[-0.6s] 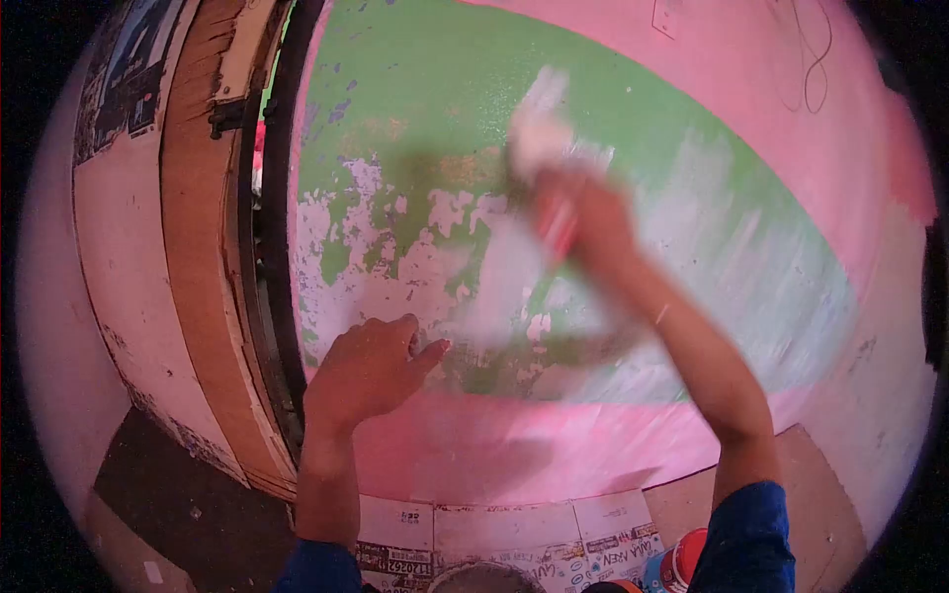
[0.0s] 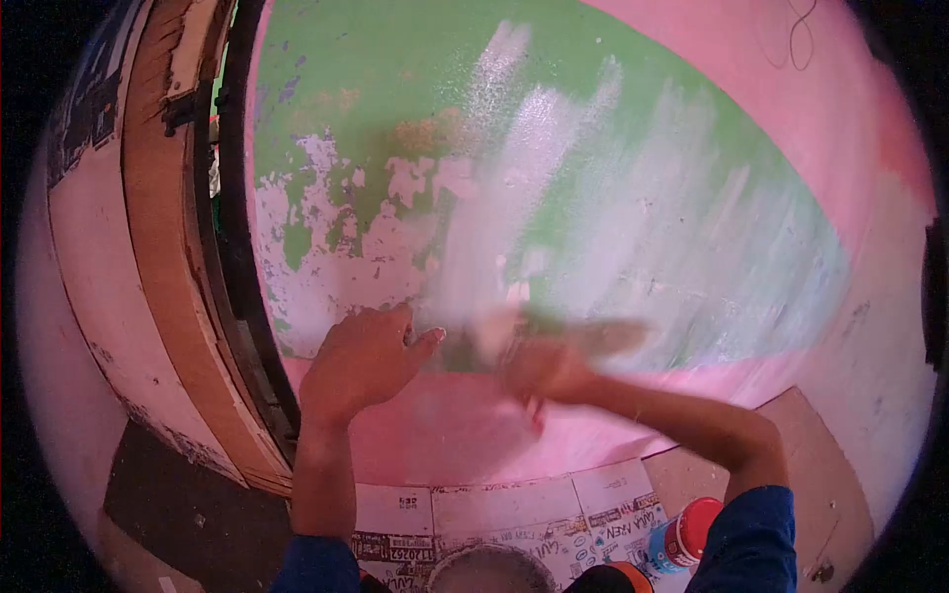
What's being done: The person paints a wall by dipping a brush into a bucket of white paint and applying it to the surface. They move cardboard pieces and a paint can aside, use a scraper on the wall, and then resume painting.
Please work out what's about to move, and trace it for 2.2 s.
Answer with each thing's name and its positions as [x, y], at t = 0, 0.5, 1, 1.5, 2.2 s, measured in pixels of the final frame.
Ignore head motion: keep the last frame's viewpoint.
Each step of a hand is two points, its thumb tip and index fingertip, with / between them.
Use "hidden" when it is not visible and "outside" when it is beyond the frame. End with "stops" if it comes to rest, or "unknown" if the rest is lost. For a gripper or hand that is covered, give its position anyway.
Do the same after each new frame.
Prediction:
paintbrush with red handle: [512, 356] [542, 321] [579, 313] [506, 575] [541, 551]
left hand: [433, 337]/[396, 343] [452, 342]/[424, 333] [488, 360]/[451, 363] [494, 385]/[457, 381] [494, 384]/[463, 378]
right hand: [512, 393]/[499, 376] [544, 364]/[529, 348] [576, 349]/[574, 325] [510, 584]/[505, 581] [547, 550]/[551, 554]

